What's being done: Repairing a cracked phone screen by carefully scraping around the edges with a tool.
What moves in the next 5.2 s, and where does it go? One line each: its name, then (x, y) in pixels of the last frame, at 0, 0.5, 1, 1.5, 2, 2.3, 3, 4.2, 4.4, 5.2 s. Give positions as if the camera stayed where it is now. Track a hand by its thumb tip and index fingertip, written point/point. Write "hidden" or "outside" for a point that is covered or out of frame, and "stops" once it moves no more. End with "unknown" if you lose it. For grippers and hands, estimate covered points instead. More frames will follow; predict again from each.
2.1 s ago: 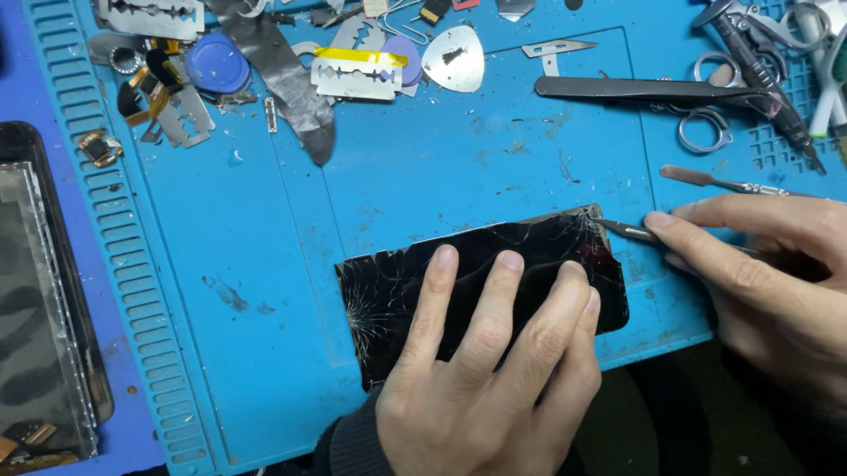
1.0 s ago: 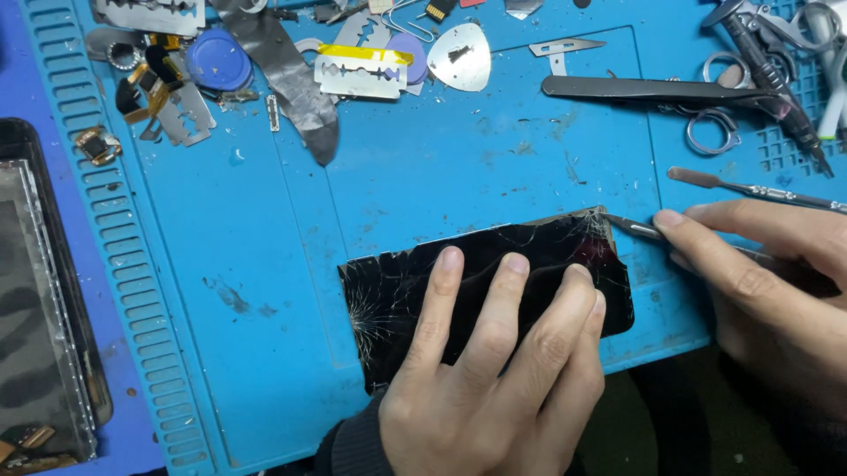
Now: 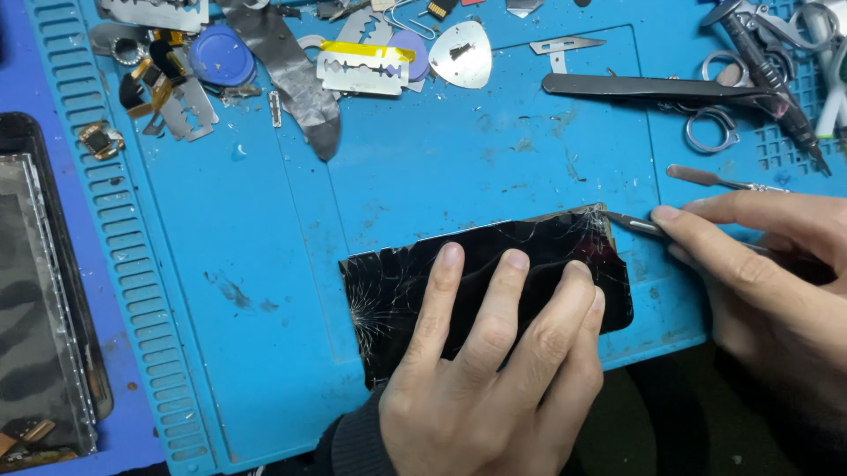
metal scalpel: (648, 229) (645, 233) (656, 231) (649, 227) (645, 232) (650, 234) (648, 221) (647, 210) (645, 213) (602, 227)
left hand: (585, 313)/(587, 303) (582, 310)/(589, 299) (582, 310)/(589, 300) (585, 313)/(588, 303) (582, 323)/(594, 299) (581, 319)/(594, 298) (582, 329)/(596, 299) (576, 318)/(586, 297) (575, 317)/(584, 297) (568, 288)/(561, 265)
right hand: (711, 278)/(658, 220) (689, 263)/(651, 225) (694, 259)/(668, 228) (700, 269)/(656, 217) (693, 258)/(657, 224) (699, 257)/(661, 228) (713, 231)/(650, 206) (722, 225)/(648, 195) (717, 224)/(653, 199) (662, 255)/(616, 220)

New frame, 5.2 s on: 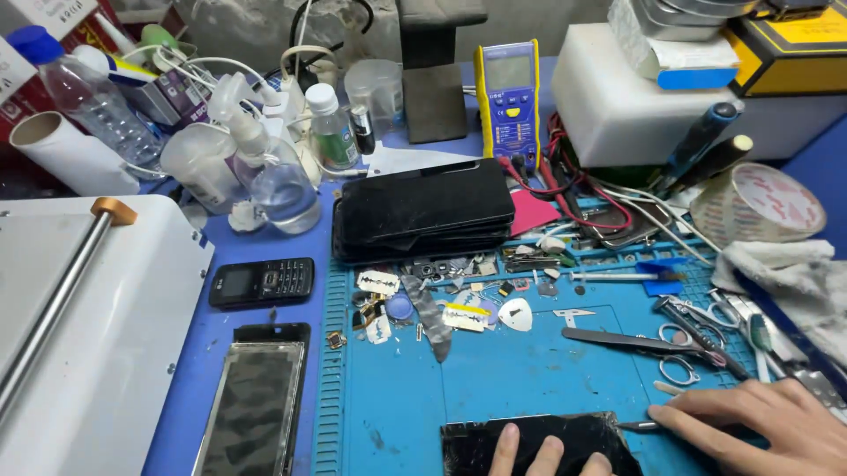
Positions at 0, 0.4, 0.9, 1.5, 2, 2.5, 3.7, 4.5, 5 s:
metal scalpel: (646, 426) (661, 427) (657, 429) (647, 410) (668, 423) (673, 416) (672, 418) (669, 421) (673, 426)
left hand: (616, 463)/(606, 442) (617, 475)/(622, 469) (614, 473)/(612, 458) outside/(602, 470) outside outside/(598, 475) outside stops
right hand: (708, 459)/(654, 419) (730, 461)/(672, 417) (728, 460)/(664, 420) (702, 425)/(656, 397) (725, 442)/(667, 408) (729, 441)/(672, 405) (728, 437)/(669, 408) (715, 440)/(665, 406) (721, 442)/(667, 407)

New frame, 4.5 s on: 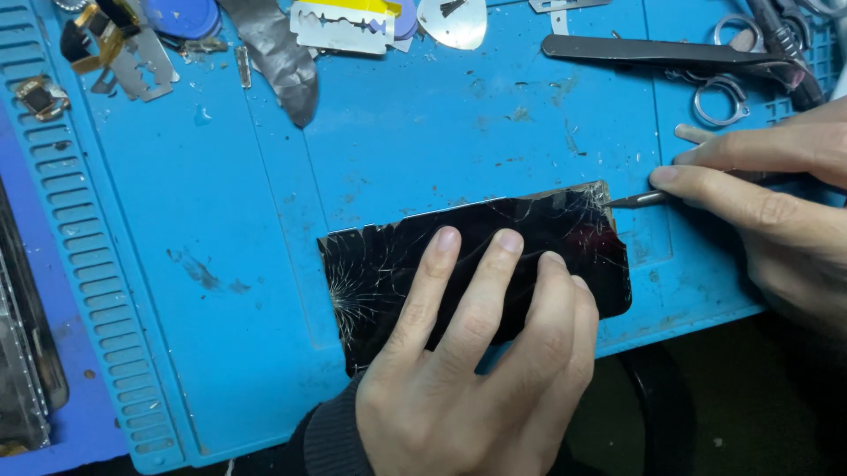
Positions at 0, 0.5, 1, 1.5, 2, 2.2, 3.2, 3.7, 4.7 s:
left hand: (560, 307)/(576, 302) (554, 307)/(576, 300) (562, 305)/(585, 293) (570, 309)/(592, 296) (568, 311)/(589, 296) (572, 311)/(593, 295) (570, 311)/(592, 297) (571, 312)/(591, 298) (572, 322)/(592, 301)
right hand: (703, 219)/(657, 181) (708, 221)/(658, 183) (723, 202)/(663, 186) (720, 208)/(659, 189) (727, 215)/(656, 189) (720, 211)/(657, 187) (730, 220)/(671, 198) (729, 214)/(669, 200) (726, 211)/(662, 202)

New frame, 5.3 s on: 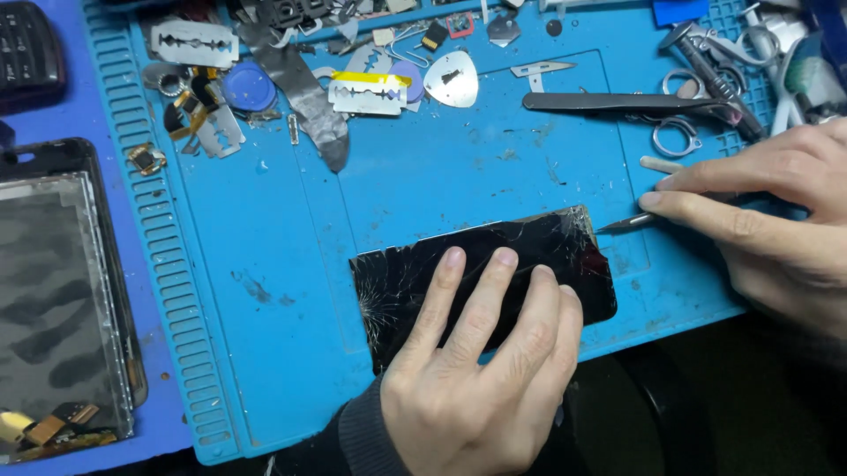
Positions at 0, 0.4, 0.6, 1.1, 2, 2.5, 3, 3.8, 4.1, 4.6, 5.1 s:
metal scalpel: (639, 221) (631, 219) (629, 224) (633, 231) (618, 238) (630, 253) (643, 222) (641, 237) (644, 238) (659, 230) (642, 233)
left hand: (556, 315)/(570, 300) (557, 320)/(571, 300) (559, 325)/(573, 302) (566, 333)/(583, 308) (556, 301)/(561, 302) (559, 338)/(577, 331) (572, 329)/(593, 306) (573, 336)/(594, 312) (574, 335)/(595, 314) (573, 325)/(586, 312) (566, 324)/(581, 309)
right hand: (719, 232)/(649, 205) (723, 236)/(639, 203) (707, 229)/(641, 209) (710, 235)/(646, 215) (676, 248)/(629, 234) (690, 270)/(652, 240) (716, 232)/(655, 214) (703, 245)/(653, 231) (700, 249)/(652, 234) (707, 233)/(655, 220) (694, 242)/(648, 226)

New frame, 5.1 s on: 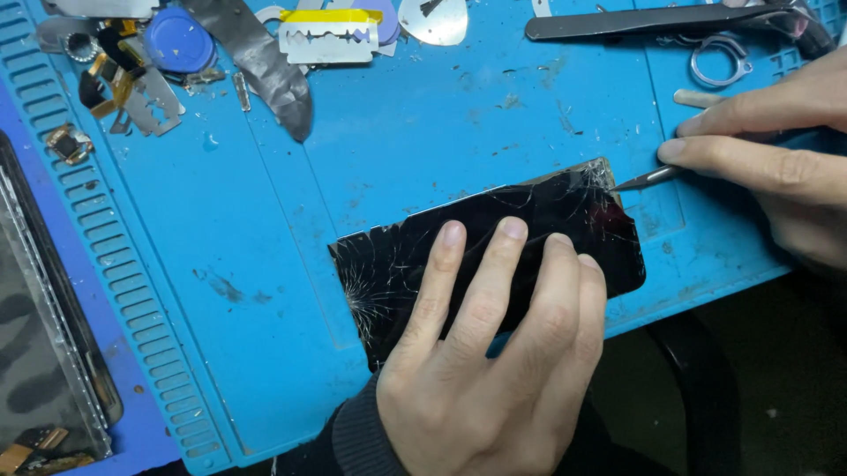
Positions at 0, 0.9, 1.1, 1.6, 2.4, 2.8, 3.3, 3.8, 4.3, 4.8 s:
metal scalpel: (660, 175) (653, 180) (662, 183) (655, 177) (662, 194) (653, 196) (641, 194) (660, 185) (587, 228) (662, 149)
left hand: (572, 289)/(589, 271) (567, 292)/(581, 271) (568, 296)/(581, 275) (567, 297)/(575, 276) (558, 286)/(573, 276) (563, 289)/(576, 276) (563, 293)/(577, 276) (563, 294)/(573, 278) (563, 305)/(579, 276) (561, 296)/(564, 310)
right hand: (722, 181)/(669, 165) (726, 171)/(662, 167) (742, 189)/(672, 172) (733, 174)/(659, 158) (757, 263)/(669, 191) (749, 241)/(661, 197) (748, 234)/(645, 195) (739, 224)/(672, 185) (699, 257)/(616, 215) (714, 180)/(674, 159)

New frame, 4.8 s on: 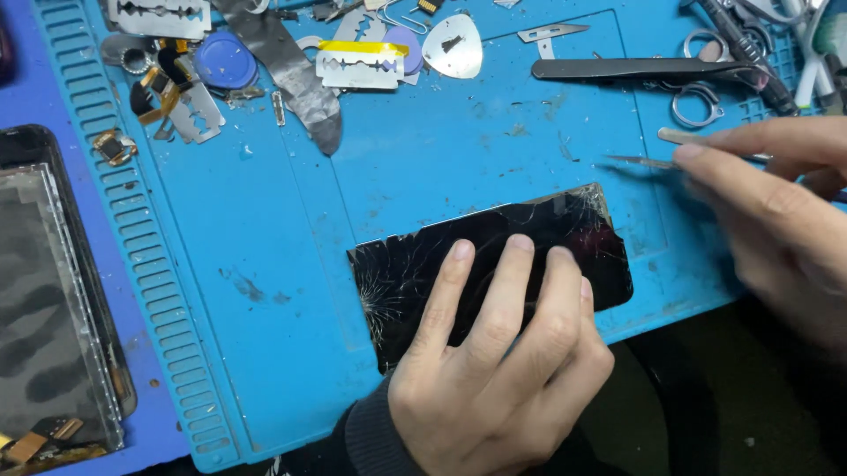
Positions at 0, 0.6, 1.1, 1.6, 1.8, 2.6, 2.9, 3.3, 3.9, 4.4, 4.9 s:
metal scalpel: (662, 164) (647, 202) (680, 175) (664, 195) (651, 212) (643, 205) (639, 208) (630, 186) (644, 213) stops
left hand: (571, 292)/(574, 304) (570, 300)/(571, 311) (566, 304)/(569, 314) (567, 295)/(566, 311) (566, 296)/(564, 312) (571, 304)/(566, 318) stops
right hand: (708, 195)/(673, 173) (707, 235)/(666, 202) (714, 200)/(694, 164) (699, 227)/(683, 196) (686, 236)/(668, 207) (698, 250)/(660, 209) (688, 246)/(655, 209) (682, 227)/(644, 187) (699, 246)/(662, 215) (704, 248)/(663, 210) (701, 252)/(660, 212)

